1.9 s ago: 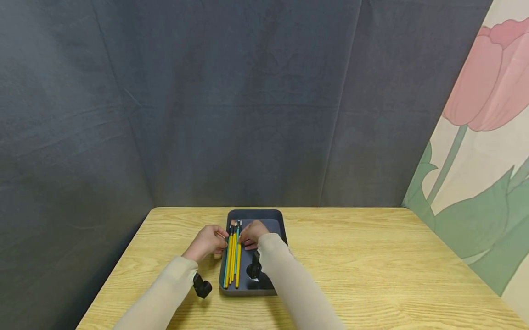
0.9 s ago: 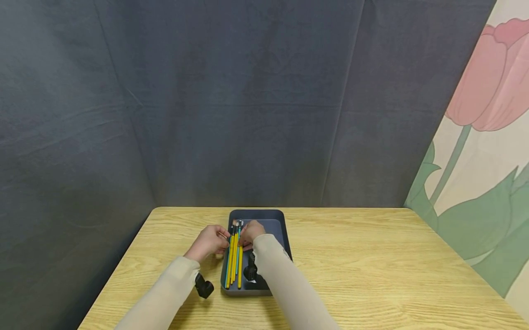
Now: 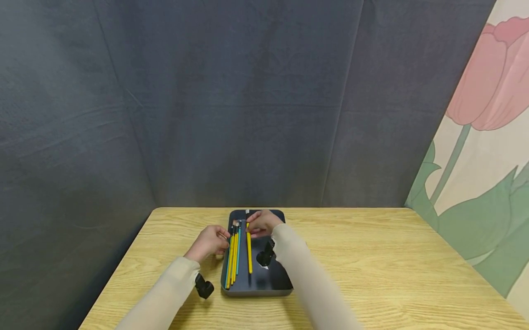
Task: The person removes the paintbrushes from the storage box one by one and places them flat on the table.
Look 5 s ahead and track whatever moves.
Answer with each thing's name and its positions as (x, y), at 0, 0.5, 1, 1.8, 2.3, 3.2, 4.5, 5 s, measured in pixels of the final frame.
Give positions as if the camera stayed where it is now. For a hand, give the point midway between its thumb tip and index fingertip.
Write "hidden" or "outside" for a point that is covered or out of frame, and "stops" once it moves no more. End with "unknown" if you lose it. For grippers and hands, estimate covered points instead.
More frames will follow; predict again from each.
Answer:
thick yellow paintbrush: (249, 242) (263, 234) (288, 230) (300, 244) (297, 248) stops
right hand: (252, 227) (266, 217) (292, 213) (304, 229) (301, 234) stops

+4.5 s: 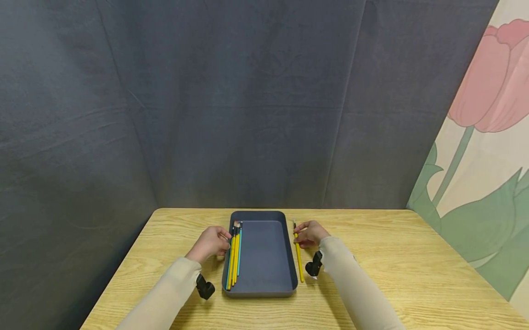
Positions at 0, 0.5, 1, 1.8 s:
right hand: (301, 237) (302, 236) (301, 218) (258, 219)

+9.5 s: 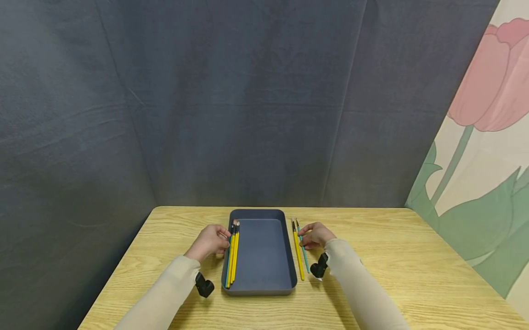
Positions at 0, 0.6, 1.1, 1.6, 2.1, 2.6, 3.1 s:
right hand: (305, 240) (306, 240) (305, 240) (307, 231) (291, 220) (265, 219) (246, 225)

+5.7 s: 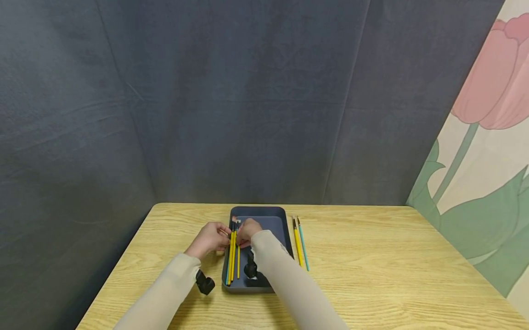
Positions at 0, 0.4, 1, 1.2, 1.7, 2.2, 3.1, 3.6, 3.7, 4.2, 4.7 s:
thin yellow paintbrush: (239, 251) (240, 252) (241, 251) (242, 249) (245, 241) (253, 230) (299, 228) (308, 240) (309, 242) stops
right hand: (243, 240) (243, 242) (244, 240) (245, 240) (247, 230) (256, 220) (303, 218) (312, 228) (313, 230) stops

